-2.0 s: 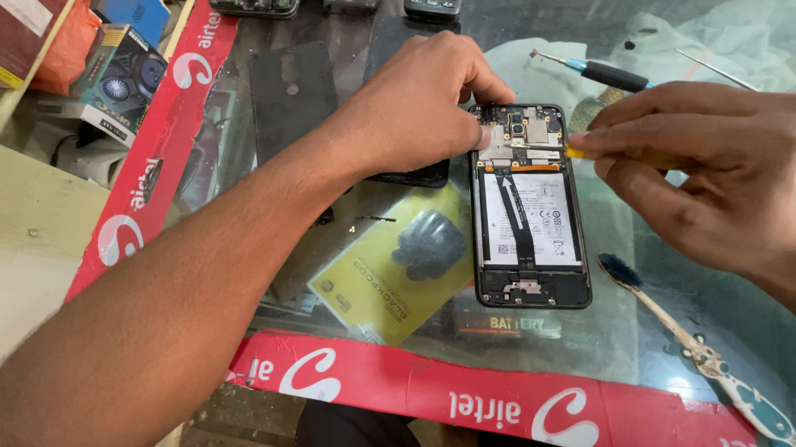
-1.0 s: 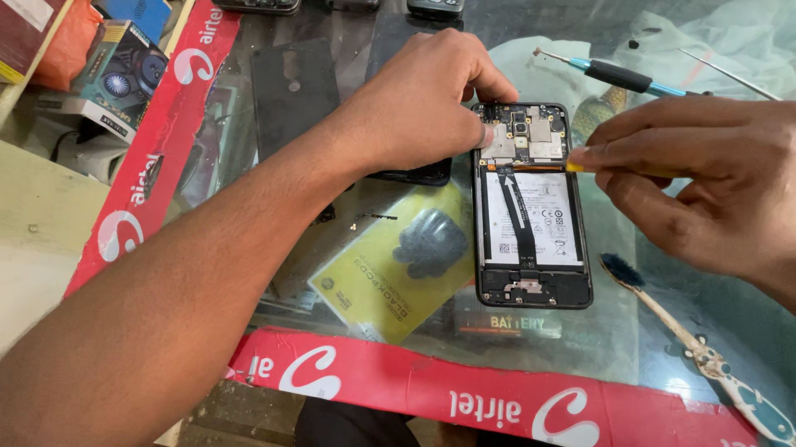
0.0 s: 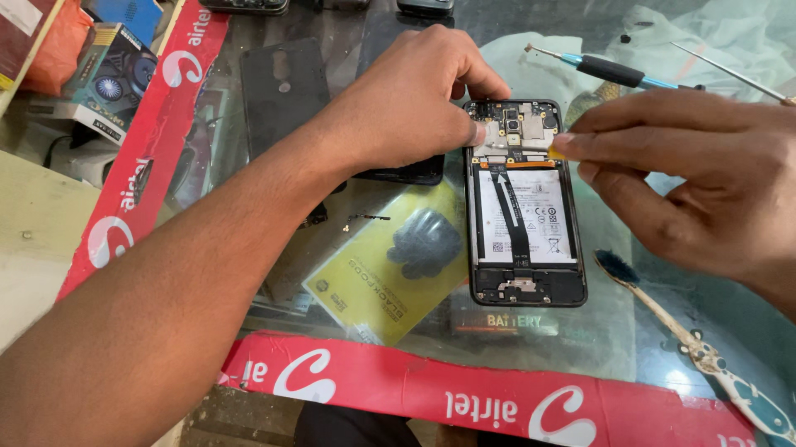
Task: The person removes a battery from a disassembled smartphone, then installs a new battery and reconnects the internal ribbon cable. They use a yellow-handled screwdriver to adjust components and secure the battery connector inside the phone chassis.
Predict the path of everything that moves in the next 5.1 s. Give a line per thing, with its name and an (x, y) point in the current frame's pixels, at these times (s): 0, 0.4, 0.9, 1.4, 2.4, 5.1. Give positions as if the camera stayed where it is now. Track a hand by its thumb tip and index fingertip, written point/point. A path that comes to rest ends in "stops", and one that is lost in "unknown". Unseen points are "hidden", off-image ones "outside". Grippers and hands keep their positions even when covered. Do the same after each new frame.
right hand: (593, 156)/(569, 138) (587, 156)/(555, 136) (581, 161)/(556, 142) (582, 158)/(558, 137) (594, 158)/(573, 138) (572, 159)/(575, 77)

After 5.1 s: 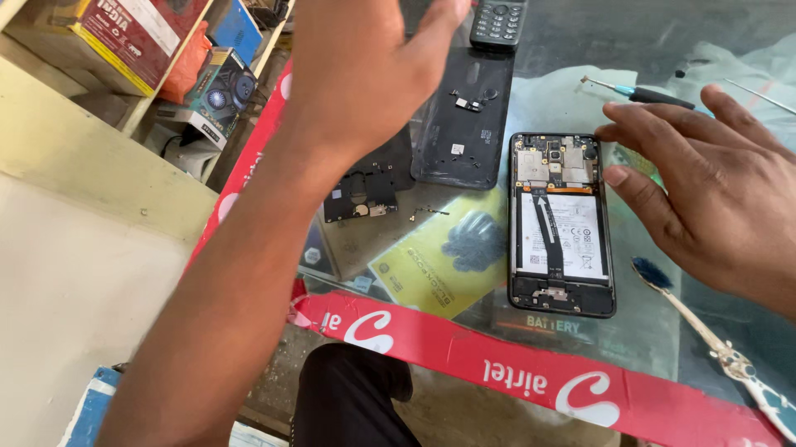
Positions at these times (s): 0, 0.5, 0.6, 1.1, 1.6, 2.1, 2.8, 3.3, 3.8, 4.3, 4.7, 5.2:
black motherboard cover plate: (361, 195) (361, 195) (361, 195) (395, 124) (582, 141) (569, 140) (580, 170) (585, 198) (569, 148) (558, 161) (561, 157) (617, 123)
right hand: (613, 174)/(621, 104) (603, 174)/(613, 104) (606, 177)/(617, 108) (618, 170)/(626, 113) (633, 177)/(663, 77) (623, 185)/(639, 97) (615, 193)/(608, 152) (622, 205)/(621, 178) (621, 179)/(620, 151) (613, 198)/(601, 167) (615, 196)/(612, 159) (655, 149)/(666, 114)

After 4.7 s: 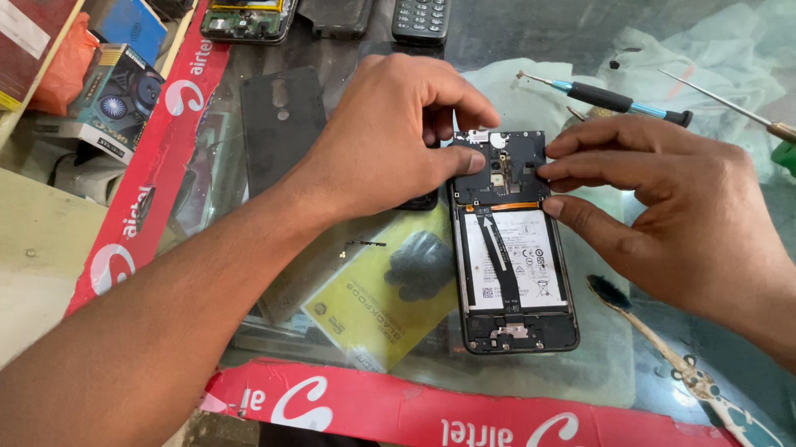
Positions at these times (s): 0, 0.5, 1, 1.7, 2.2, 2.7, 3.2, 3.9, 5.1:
black motherboard cover plate: (500, 168) (557, 130) (519, 150) (496, 172) (490, 176) stops
left hand: (475, 159)/(488, 122) (518, 190)/(542, 85) (483, 141)/(499, 110) (474, 160)/(478, 134) (460, 183)/(467, 141) (461, 170)/(471, 139) (467, 178)/(480, 141) (464, 186)/(475, 150) (476, 189)/(501, 151)
right hand: (560, 206)/(554, 166) (598, 156)/(606, 115) (563, 190)/(565, 127) (555, 212)/(544, 183) (544, 213)/(533, 187) (540, 210)/(532, 186) (539, 209)/(534, 175) (539, 212)/(531, 189) (599, 199)/(533, 190)

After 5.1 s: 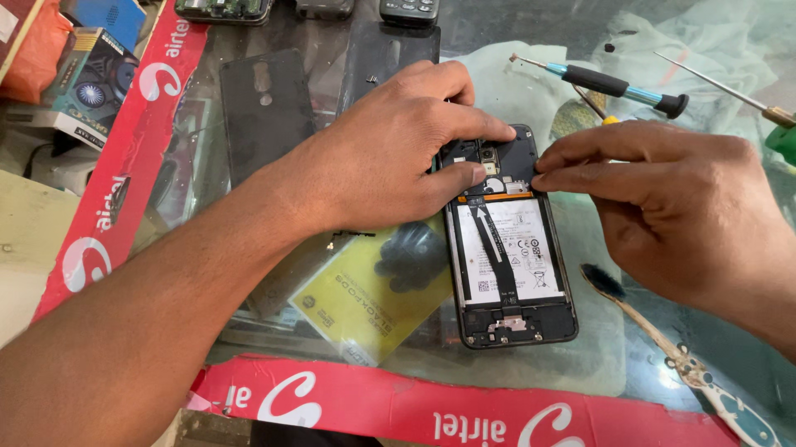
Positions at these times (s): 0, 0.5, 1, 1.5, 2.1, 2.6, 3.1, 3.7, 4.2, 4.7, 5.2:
left hand: (479, 178)/(507, 137) (492, 182)/(506, 133) (498, 197)/(505, 134) (491, 195)/(505, 133) (487, 188)/(505, 135) (484, 188)/(521, 146) (491, 185)/(519, 159) (478, 186)/(510, 162) (469, 179)/(483, 117) (441, 149)/(462, 134) (445, 150)/(466, 142)
right hand: (615, 189)/(542, 179) (603, 191)/(550, 177) (578, 195)/(548, 170) (593, 212)/(529, 193) (615, 179)/(556, 165) (622, 208)/(548, 185) (624, 205)/(533, 179) (626, 200)/(533, 188) (619, 203)/(534, 191) (609, 203)/(537, 188) (598, 205)/(537, 180)

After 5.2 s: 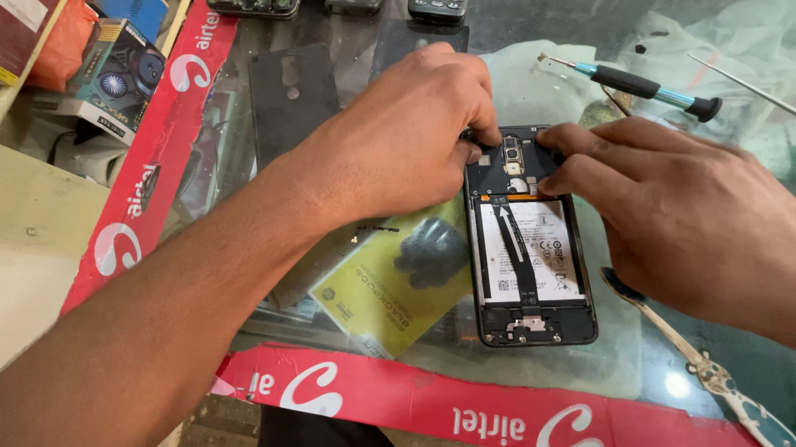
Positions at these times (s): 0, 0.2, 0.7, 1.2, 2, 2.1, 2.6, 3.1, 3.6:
yellow-handled screwdriver: (626, 112) (626, 112) (626, 112) (626, 112) (626, 112) (626, 112) (626, 112) (659, 122) (644, 113)
black motherboard cover plate: (514, 161) (514, 160) (521, 163) (526, 164) (532, 161) (531, 162) (530, 152) stops
left hand: (467, 149)/(489, 142) (488, 167)/(506, 158) (492, 184)/(511, 171) (487, 195)/(540, 193) (494, 198)/(526, 183) (489, 199)/(529, 180) (502, 205)/(545, 174) (501, 199)/(530, 179) (499, 188)/(531, 170)
right hand: (621, 209)/(559, 183) (627, 230)/(559, 187) (629, 206)/(555, 189) (628, 191)/(612, 133) (608, 182)/(583, 160) (592, 194)/(572, 168) (594, 205)/(567, 180) (676, 115)/(639, 97) (670, 124)/(630, 108)

